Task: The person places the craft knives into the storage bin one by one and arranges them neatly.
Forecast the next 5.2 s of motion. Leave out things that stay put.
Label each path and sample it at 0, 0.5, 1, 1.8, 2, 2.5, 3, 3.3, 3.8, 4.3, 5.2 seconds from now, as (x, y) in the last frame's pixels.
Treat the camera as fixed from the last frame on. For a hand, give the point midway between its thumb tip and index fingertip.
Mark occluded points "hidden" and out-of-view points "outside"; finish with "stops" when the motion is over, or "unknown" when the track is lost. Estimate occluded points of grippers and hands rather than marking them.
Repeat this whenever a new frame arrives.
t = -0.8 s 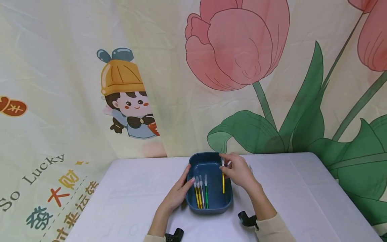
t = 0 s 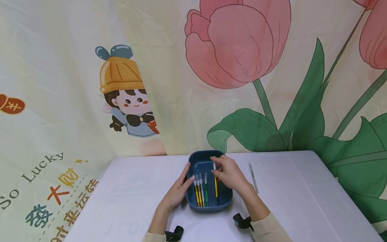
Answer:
yellow craft knife: (215, 180) (212, 185) (209, 189) stops
right hand: (201, 164) (197, 169) (195, 172) (195, 175) (195, 176) (194, 179) (195, 179) (195, 180) (194, 177) (193, 173) (208, 159)

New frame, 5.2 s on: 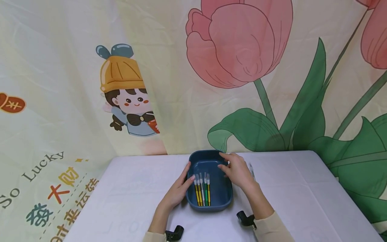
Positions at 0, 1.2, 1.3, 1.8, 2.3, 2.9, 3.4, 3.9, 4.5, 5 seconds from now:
right hand: (208, 158) (224, 153) (225, 152) (232, 153) (233, 154) (236, 155) (235, 159) (235, 163) (237, 167) (238, 167)

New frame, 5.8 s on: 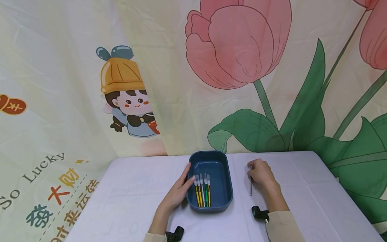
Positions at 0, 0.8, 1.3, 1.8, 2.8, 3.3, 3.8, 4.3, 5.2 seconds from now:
silver craft knife: (250, 180) (245, 176) (240, 174) (235, 173) (227, 173) (222, 176) (217, 180) (214, 184) (210, 190)
right hand: (238, 168) (232, 161) (227, 158) (222, 157) (213, 157) (208, 160) (203, 164) (200, 168) (195, 175)

